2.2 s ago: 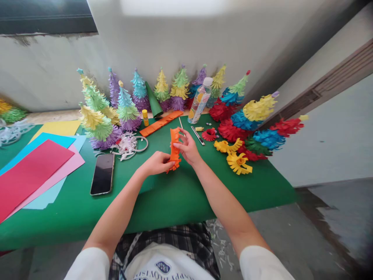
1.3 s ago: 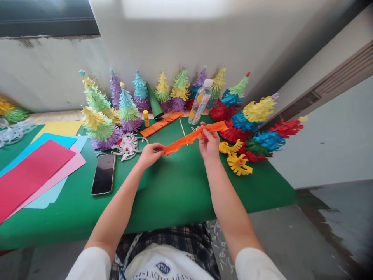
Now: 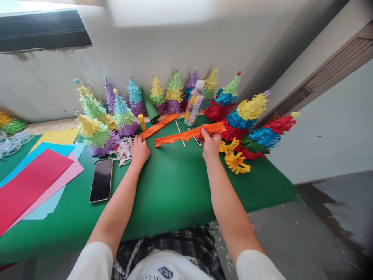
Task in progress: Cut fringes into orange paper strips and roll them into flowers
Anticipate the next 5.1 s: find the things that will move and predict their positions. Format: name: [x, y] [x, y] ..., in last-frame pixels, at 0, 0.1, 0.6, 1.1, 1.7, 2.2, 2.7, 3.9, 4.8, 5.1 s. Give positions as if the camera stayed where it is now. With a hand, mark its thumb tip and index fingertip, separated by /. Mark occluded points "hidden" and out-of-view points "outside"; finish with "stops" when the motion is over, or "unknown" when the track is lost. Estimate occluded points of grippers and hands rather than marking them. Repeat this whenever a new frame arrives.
orange fringed paper strip: [189, 135] [189, 135] [188, 135] [186, 146] [190, 140] [190, 144] [188, 144] [161, 150] [186, 140] [188, 143]
orange fringed paper strip: [159, 125] [159, 126] [154, 127] [153, 137] stops
left hand: [146, 146]/[149, 140] [146, 146]/[148, 139] [139, 141]/[141, 132] [163, 161]/[165, 162] [161, 164]/[162, 165] [162, 174]/[164, 174] [162, 171]/[165, 171] [128, 137]/[131, 139] [158, 159]/[161, 161] [161, 161]/[162, 165]
right hand: [200, 128]/[203, 129] [200, 128]/[203, 129] [200, 129]/[205, 129] [202, 129]/[205, 130] [207, 128]/[216, 125] [206, 128]/[226, 115] [211, 131]/[203, 125] [174, 158]/[172, 147] [196, 134]/[195, 132] [198, 130]/[198, 130]

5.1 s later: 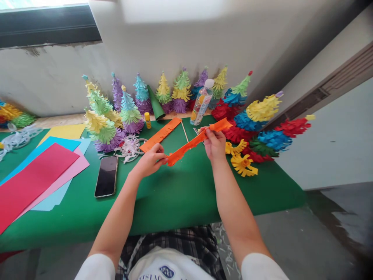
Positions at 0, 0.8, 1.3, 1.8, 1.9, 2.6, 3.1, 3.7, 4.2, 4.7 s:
orange fringed paper strip: [195, 142] [167, 144] [159, 145] [173, 151] [174, 151] [182, 143] [180, 143] [167, 147] [167, 150] [171, 154]
left hand: [167, 159]/[167, 163] [150, 151]/[154, 157] [143, 137]/[145, 139] [155, 145]/[157, 149] [158, 147]/[160, 152] [166, 153]/[166, 157] [173, 159]/[170, 164] [160, 148]/[164, 151] [157, 141]/[159, 145] [163, 150]/[164, 157]
right hand: [206, 130]/[205, 129] [179, 145]/[174, 146] [169, 156]/[170, 155] [179, 154]/[176, 152] [183, 151]/[179, 147] [188, 141]/[182, 133] [185, 140]/[178, 135] [170, 151]/[171, 151] [169, 159]/[171, 143] [177, 155]/[172, 147]

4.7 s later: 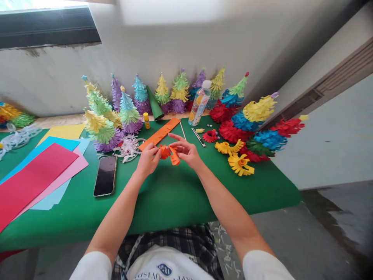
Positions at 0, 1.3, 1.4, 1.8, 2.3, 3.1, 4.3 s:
orange fringed paper strip: [169, 153] [178, 152] [177, 153] [168, 146] [164, 146] [169, 154] [172, 159]
left hand: [161, 149]/[162, 157] [172, 161]/[173, 163] [172, 159]/[172, 163] [160, 147]/[166, 148] [157, 143]/[159, 146] [165, 155]/[168, 158] [170, 159]/[172, 162]
right hand: [175, 154]/[171, 147] [176, 143]/[178, 135] [174, 146]/[177, 134] [172, 150]/[168, 148] [163, 156]/[168, 144] [171, 147]/[169, 148] [171, 149]/[170, 148]

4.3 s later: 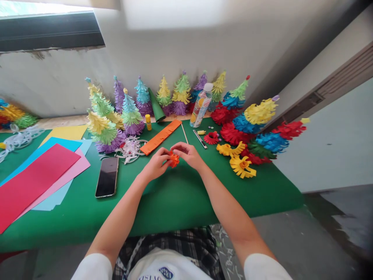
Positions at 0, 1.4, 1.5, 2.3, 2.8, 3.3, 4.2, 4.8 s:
orange fringed paper strip: [173, 160] [187, 156] [201, 159] [262, 181] stops
orange fringed paper strip: [161, 137] [161, 137] [161, 137] [161, 137] [161, 137] [160, 138] [175, 149] [172, 163]
thin wooden stick: [185, 135] [185, 135] [185, 135] [185, 135] [185, 135] [183, 134] [206, 117] [164, 166]
left hand: [171, 161]/[173, 164] [163, 151]/[159, 151] [162, 151]/[159, 150] [160, 150]/[160, 150] [152, 149]/[156, 145] [152, 152]/[155, 149] [153, 159]/[162, 157] [147, 164]/[154, 165]
right hand: [173, 151]/[171, 149] [190, 156]/[192, 156] [205, 160]/[208, 160] [256, 175]/[270, 173] [248, 172]/[270, 164] [183, 139]/[182, 136] [202, 132]/[202, 134] [180, 160]/[179, 163]

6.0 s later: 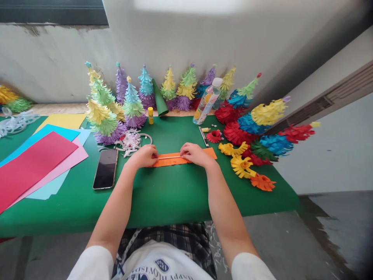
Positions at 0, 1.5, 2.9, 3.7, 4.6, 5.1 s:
left hand: [155, 158]/[157, 160] [156, 154]/[159, 157] [156, 154]/[163, 156] [155, 153]/[164, 155] [156, 155]/[163, 157] [156, 156]/[162, 157]
right hand: [184, 155]/[181, 158] [184, 155]/[182, 160] [187, 154]/[179, 156] [191, 153]/[186, 156] [187, 154]/[184, 156] [186, 153]/[182, 156]

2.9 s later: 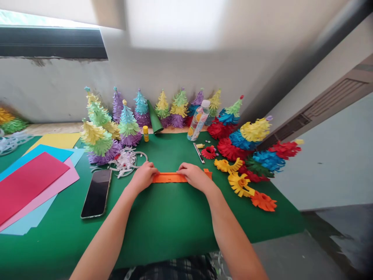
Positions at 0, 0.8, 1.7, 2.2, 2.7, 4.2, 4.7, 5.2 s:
left hand: [152, 173]/[159, 176] [151, 173]/[160, 174] [152, 174]/[159, 176] [151, 175]/[157, 176] [156, 176]/[158, 176] [157, 187]/[161, 175] [156, 188]/[160, 175] [159, 192]/[161, 177]
right hand: [183, 173]/[175, 175] [187, 171]/[182, 174] [183, 172]/[180, 175] [182, 172]/[179, 174] [180, 174]/[177, 176] [171, 190]/[174, 176] [169, 190]/[172, 177] [168, 190]/[171, 177]

